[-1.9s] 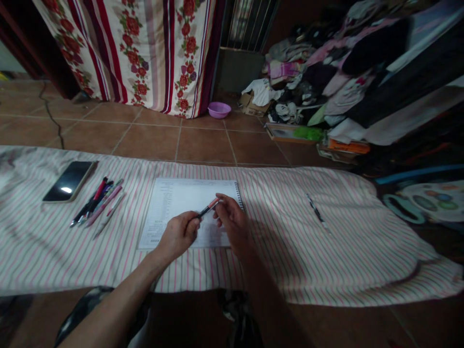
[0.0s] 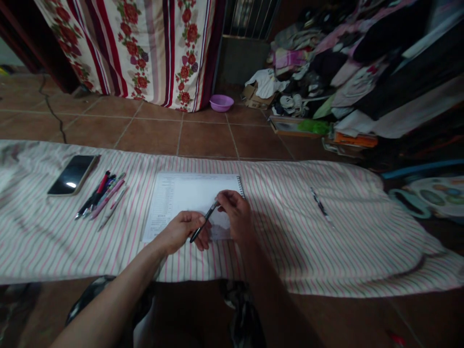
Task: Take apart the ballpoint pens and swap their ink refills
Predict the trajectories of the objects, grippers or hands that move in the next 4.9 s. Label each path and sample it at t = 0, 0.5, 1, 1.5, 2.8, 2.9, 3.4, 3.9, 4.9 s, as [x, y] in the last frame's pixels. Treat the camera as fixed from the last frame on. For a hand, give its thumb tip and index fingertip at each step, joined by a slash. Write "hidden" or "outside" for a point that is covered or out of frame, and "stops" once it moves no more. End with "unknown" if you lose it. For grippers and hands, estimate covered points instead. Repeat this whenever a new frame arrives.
silver pen top piece: [214, 206] [219, 201] [218, 201] [218, 198] [216, 200] [217, 200] [217, 201] [217, 201] [239, 196]
right hand: [219, 194]/[219, 195] [221, 194]/[221, 193] [224, 192]/[222, 190] [225, 193]/[222, 187] [221, 193]/[223, 190] [221, 193]/[223, 191] [220, 193]/[222, 188] [220, 192]/[221, 190] [241, 188]/[236, 186]

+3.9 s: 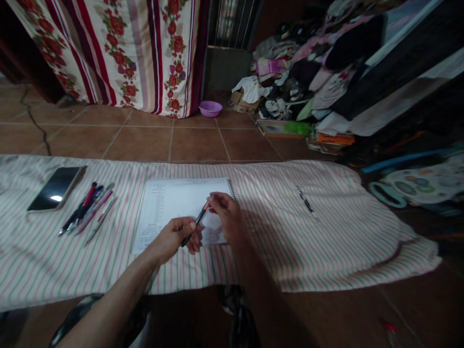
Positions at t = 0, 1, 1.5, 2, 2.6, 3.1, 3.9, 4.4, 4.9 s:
black pen barrel: [192, 229] [194, 227] [191, 223] [188, 228] [189, 222] [189, 216] [187, 218] [187, 221] [188, 224]
silver pen top piece: [207, 205] [228, 199] [214, 203] [201, 207] [202, 210] hidden hidden hidden hidden
left hand: [200, 222]/[202, 234] [200, 222]/[202, 228] [197, 218]/[200, 223] [195, 219]/[196, 226] [196, 219]/[195, 222] [195, 216]/[192, 209] [193, 218]/[191, 198] [194, 218]/[191, 197] [195, 217]/[189, 200]
right hand: [209, 196]/[210, 195] [229, 191]/[225, 189] [207, 201]/[198, 199] [195, 208]/[192, 202] [194, 209]/[191, 205] [197, 207]/[191, 201] [201, 210]/[191, 200] [200, 207]/[191, 199] [197, 209]/[191, 198]

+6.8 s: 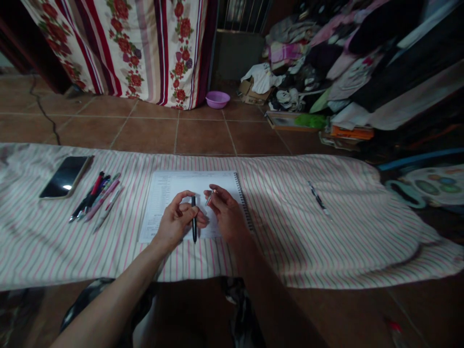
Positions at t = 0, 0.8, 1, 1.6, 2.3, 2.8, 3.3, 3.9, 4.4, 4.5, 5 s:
left hand: [201, 207]/[195, 196] [207, 212]/[203, 200] stops

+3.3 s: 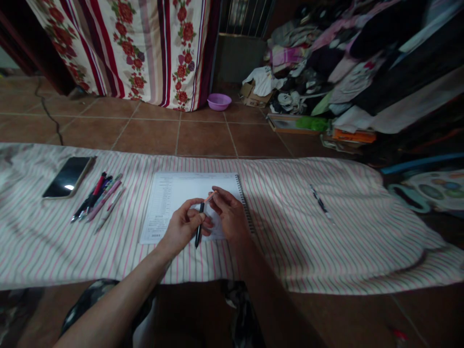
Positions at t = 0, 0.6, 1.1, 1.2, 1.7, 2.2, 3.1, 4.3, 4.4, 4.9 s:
silver pen top piece: [210, 195] [209, 197] [209, 197] [209, 197] [209, 197] [209, 196] [209, 198] [207, 203] stops
left hand: [209, 214]/[204, 203] [210, 213]/[205, 203] [210, 214]/[205, 203] [209, 214]/[205, 203] [208, 212]/[203, 202] [209, 213]/[204, 202] [208, 214]/[204, 203] [210, 220]/[208, 218] [209, 220]/[208, 219] [209, 216]/[207, 215]
right hand: [215, 194]/[214, 189] [215, 194]/[213, 195] [215, 193]/[215, 193] [215, 193]/[215, 193] [214, 193]/[214, 190] [215, 193]/[215, 189] [215, 194]/[213, 190] [209, 200]/[207, 197] [207, 200]/[206, 198] [205, 198]/[204, 194]

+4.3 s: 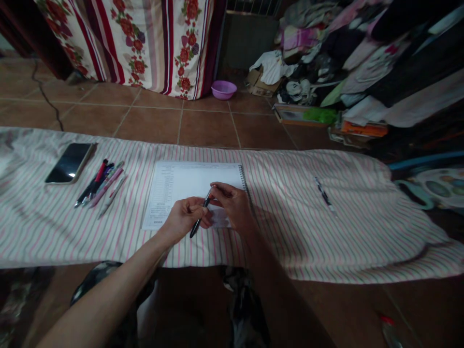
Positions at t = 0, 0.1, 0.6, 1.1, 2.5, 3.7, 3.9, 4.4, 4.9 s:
silver pen top piece: [210, 192] [210, 193] [209, 191] [210, 188] [216, 188] [217, 188] [217, 189] [217, 189] [221, 185]
right hand: [212, 188]/[211, 186] [210, 189]/[209, 188] [208, 186]/[207, 184] [213, 181]/[207, 186] [219, 181]/[216, 179] [221, 181]/[216, 176] [216, 181]/[215, 177] [219, 181]/[218, 176] [225, 178]/[224, 174]

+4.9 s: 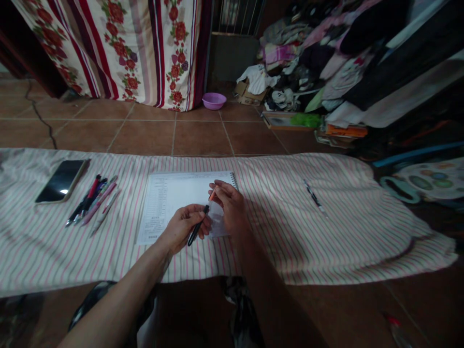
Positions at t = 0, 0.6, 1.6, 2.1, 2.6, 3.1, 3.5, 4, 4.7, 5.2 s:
black pen barrel: [197, 226] [195, 225] [183, 216] [184, 209] [188, 192] [175, 194] [163, 191] [159, 190] [160, 190] [171, 195]
left hand: [209, 212]/[208, 213] [206, 212]/[205, 211] [195, 206]/[193, 205] [196, 210]/[199, 203] [194, 208]/[197, 206] [189, 195]/[190, 196] [172, 187]/[173, 193] [168, 188]/[169, 192] [175, 190]/[173, 192] [181, 201]/[181, 196]
right hand: [216, 187]/[215, 183] [224, 185]/[222, 181] [214, 202]/[215, 189] [207, 196]/[204, 197] [209, 191]/[208, 194] [197, 197]/[197, 201] [202, 196]/[204, 201] [207, 197]/[208, 200] [208, 198]/[209, 198] [207, 204]/[205, 204]

